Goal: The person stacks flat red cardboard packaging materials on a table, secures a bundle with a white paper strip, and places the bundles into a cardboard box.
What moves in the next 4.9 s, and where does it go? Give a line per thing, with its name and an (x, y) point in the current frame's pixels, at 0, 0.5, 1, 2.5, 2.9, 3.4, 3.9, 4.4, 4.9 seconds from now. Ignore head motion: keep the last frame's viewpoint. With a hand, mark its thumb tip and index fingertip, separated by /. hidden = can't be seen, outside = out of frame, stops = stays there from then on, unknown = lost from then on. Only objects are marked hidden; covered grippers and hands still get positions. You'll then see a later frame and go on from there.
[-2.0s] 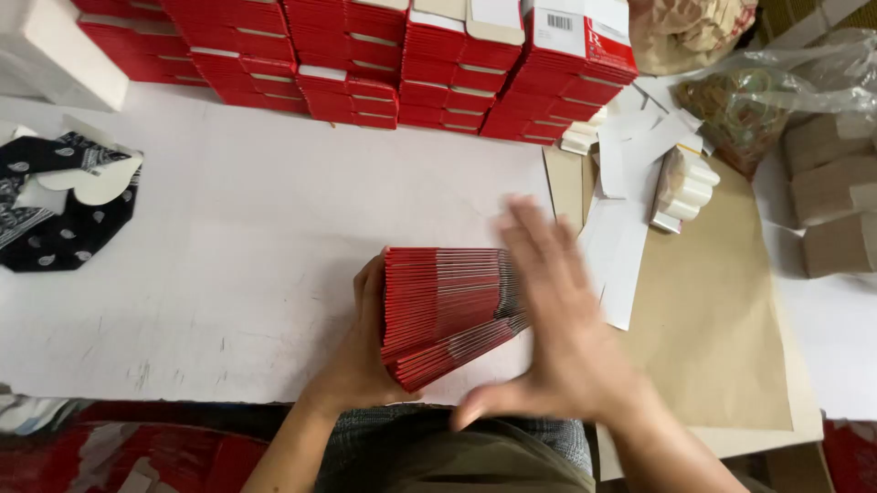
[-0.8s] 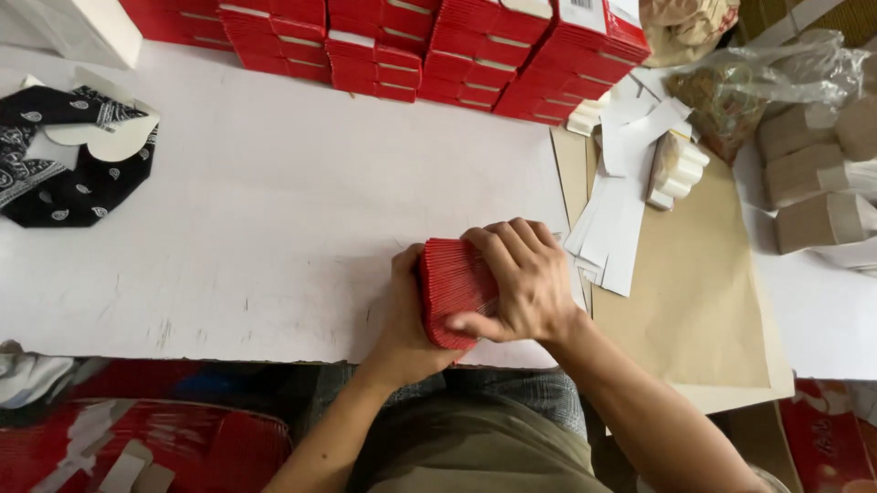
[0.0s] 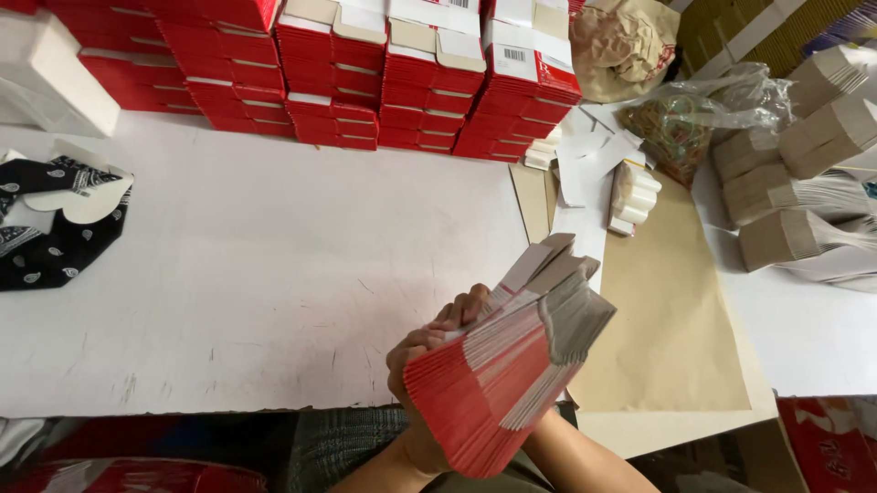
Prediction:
stack of flat red cartons: (500, 370) (445, 315) (441, 323) (433, 331) (434, 330) (436, 329) (436, 349) (429, 354) (428, 350)
small batch of flat red cartons: hidden hidden hidden hidden hidden hidden (451, 269) (273, 212) (282, 197)
left hand: (496, 407)/(428, 353) (430, 384)/(381, 253) (428, 395)/(381, 255) (430, 403)/(377, 258) (427, 404)/(375, 260) (427, 400)/(377, 260) (424, 396)/(392, 292) (411, 412)/(390, 296) (412, 402)/(386, 289)
right hand: (492, 348)/(475, 329) (551, 306)/(515, 287) (466, 237)/(456, 237) (406, 277)/(387, 265) (408, 272)/(385, 262) (405, 285)/(385, 268) (415, 271)/(372, 208) (296, 252)/(285, 247) (295, 234)/(262, 220)

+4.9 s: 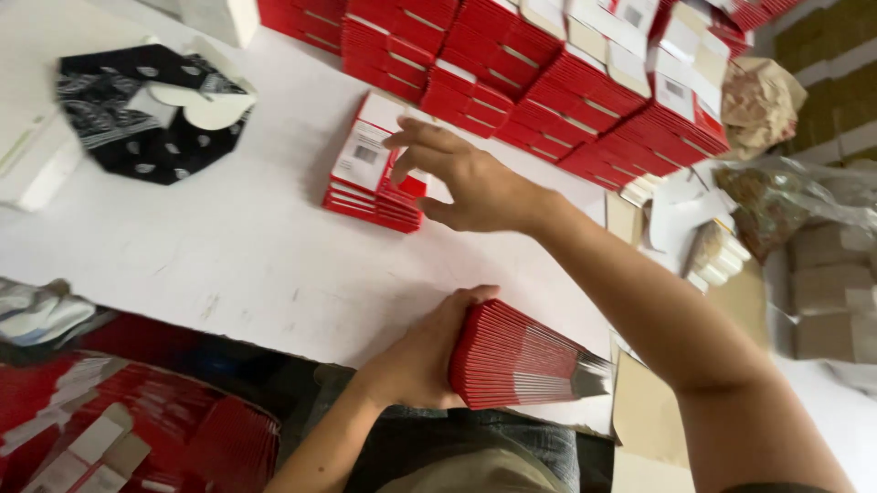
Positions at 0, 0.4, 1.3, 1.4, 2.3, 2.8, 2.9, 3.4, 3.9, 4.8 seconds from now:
stack of flat red cartons: (518, 359) (531, 358) (536, 363) (535, 363) (535, 363) (534, 364) (534, 364) (526, 377) (519, 379) (495, 372)
small batch of flat red cartons: hidden hidden hidden hidden hidden hidden hidden (531, 301) (382, 127) (395, 165)
left hand: (486, 405)/(489, 285) (496, 405)/(497, 275) (504, 409)/(493, 264) (499, 412)/(491, 266) (502, 416)/(497, 271) (499, 412)/(509, 283) (501, 409)/(513, 287) (494, 404)/(500, 332) (486, 408)/(489, 335) (474, 401)/(488, 324)
right hand: (421, 204)/(400, 181) (534, 319)/(531, 305) (531, 305)/(505, 298) (522, 328)/(505, 301) (520, 324)/(498, 302) (518, 329)/(498, 304) (518, 322)/(496, 302) (513, 275)/(498, 216) (423, 72)/(413, 74) (352, 82)/(360, 24)

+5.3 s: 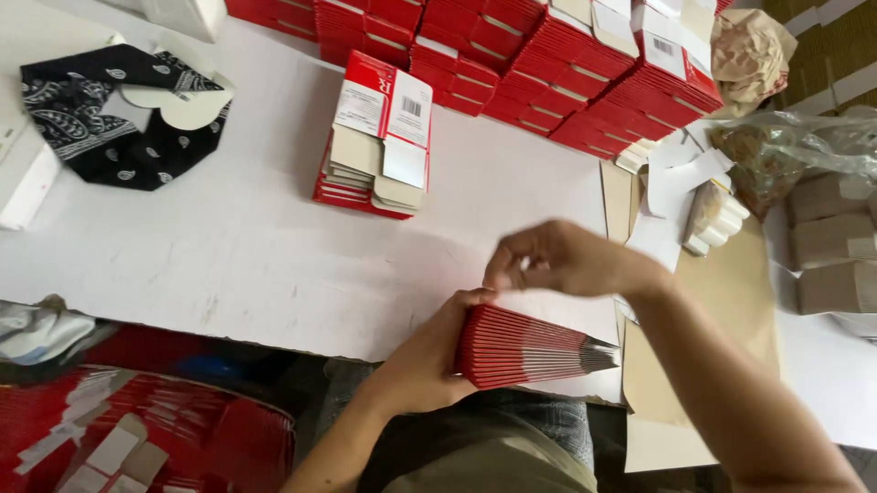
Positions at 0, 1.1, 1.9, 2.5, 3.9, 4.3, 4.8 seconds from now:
stack of flat red cartons: (523, 348) (548, 353) (548, 353) (547, 351) (560, 342) (549, 369) (553, 376)
small batch of flat red cartons: hidden hidden hidden hidden hidden (554, 313) (396, 125)
left hand: (497, 382)/(488, 291) (509, 389)/(496, 268) (503, 384)/(488, 268) (511, 380)/(491, 269) (507, 370)/(508, 291) (508, 374)/(521, 326) (504, 381)/(506, 340)
right hand: (499, 284)/(490, 281) (531, 306)/(507, 283) (529, 333)/(500, 300) (528, 327)/(497, 305) (539, 296)/(522, 285) (525, 317)/(509, 241) (409, 171)/(417, 150)

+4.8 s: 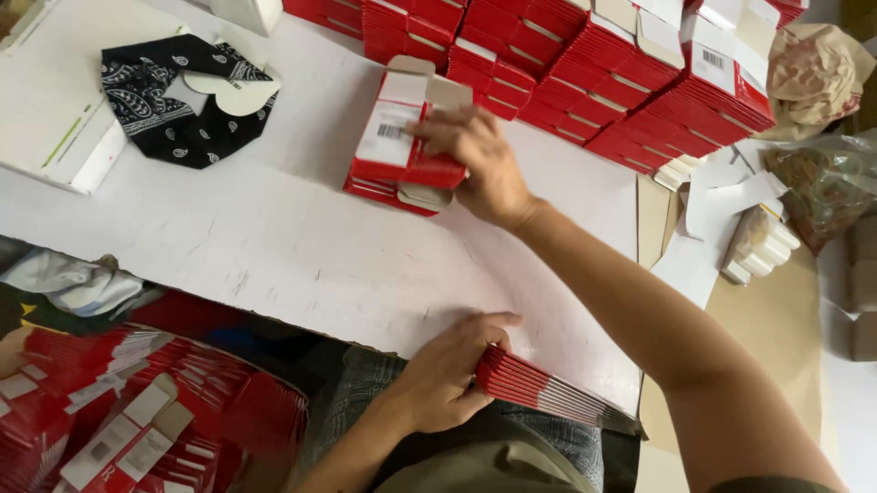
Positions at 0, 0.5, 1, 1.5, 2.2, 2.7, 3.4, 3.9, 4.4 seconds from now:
stack of flat red cartons: (545, 389) (542, 387) (541, 385) (545, 382) (551, 355) (548, 376) (546, 371) stops
small batch of flat red cartons: (411, 126) (399, 127) (394, 133) (403, 124) stops
left hand: (496, 389)/(501, 348) (494, 391)/(507, 338) (492, 391)/(503, 342) (490, 389)/(491, 340) (509, 379)/(504, 319) (499, 380)/(503, 304) (510, 374)/(509, 305) (511, 382)/(505, 293) (513, 382)/(508, 297)
right hand: (422, 172)/(430, 151) (434, 177)/(395, 136) (403, 122)/(399, 71) (484, 239)/(469, 176) (525, 353)/(511, 329) (527, 340)/(503, 323) (512, 372)/(493, 336) (506, 362)/(487, 342) (507, 363)/(484, 323)

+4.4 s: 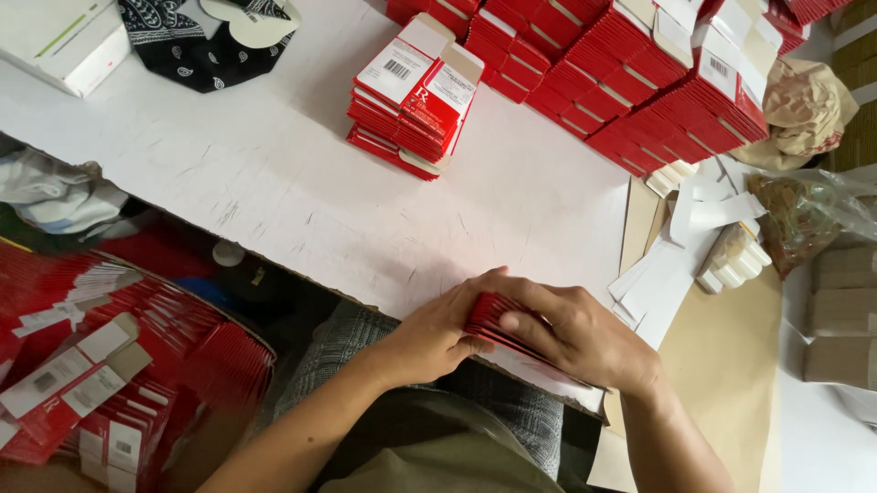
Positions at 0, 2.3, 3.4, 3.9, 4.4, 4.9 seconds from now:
stack of flat red cartons: (528, 348) hidden (469, 54) stops
few flat red and white cartons: (71, 377) (62, 429) (497, 269) (513, 316) (551, 291) (550, 336)
bunch of flat red cartons: hidden hidden hidden hidden (103, 421) (503, 309)
left hand: (498, 353)/(505, 269) (38, 461)/outside (269, 343)/(208, 301) unknown
right hand: (500, 325)/(482, 286) (467, 234)/(453, 192) (534, 323)/(523, 276) (526, 344)/(521, 308) (591, 319)/(600, 288) (474, 413)/(485, 362)

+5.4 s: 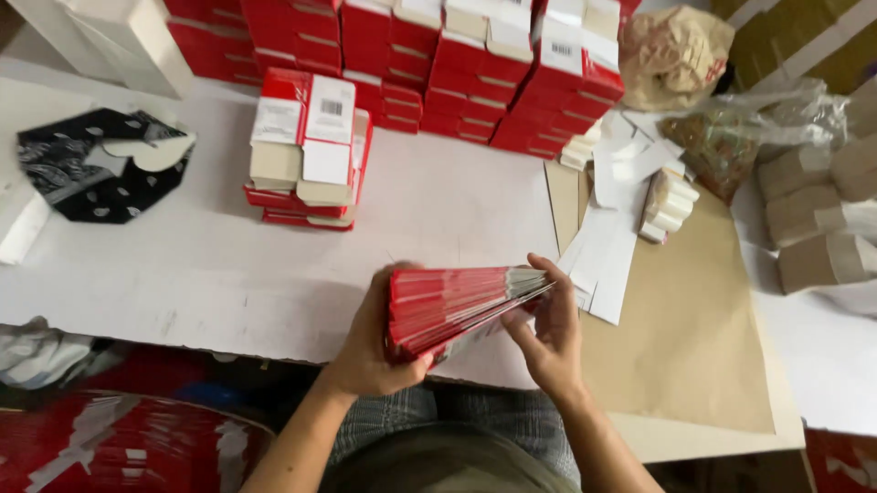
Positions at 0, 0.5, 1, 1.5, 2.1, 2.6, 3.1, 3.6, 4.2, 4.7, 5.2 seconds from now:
bunch of flat red cartons: (459, 301) (459, 294) (468, 273) (454, 276) (518, 322) (474, 321) (460, 323) (460, 320) stops
left hand: (420, 353)/(404, 266) (450, 332)/(405, 248) (435, 293)/(414, 264) (448, 298)/(412, 276) (514, 348)/(467, 317) (469, 337)/(440, 293) (445, 351)/(429, 264) (448, 355)/(430, 260) (447, 356)/(421, 251) stops
right hand: (503, 321)/(538, 261) (499, 336)/(536, 265) (383, 273)/(400, 263) (405, 272)/(435, 262) (499, 294)/(482, 291) (610, 272)/(554, 274) (526, 302)/(511, 311) (442, 277)/(445, 274) (436, 271)/(434, 264) (429, 278)/(420, 255) (423, 281)/(410, 262)

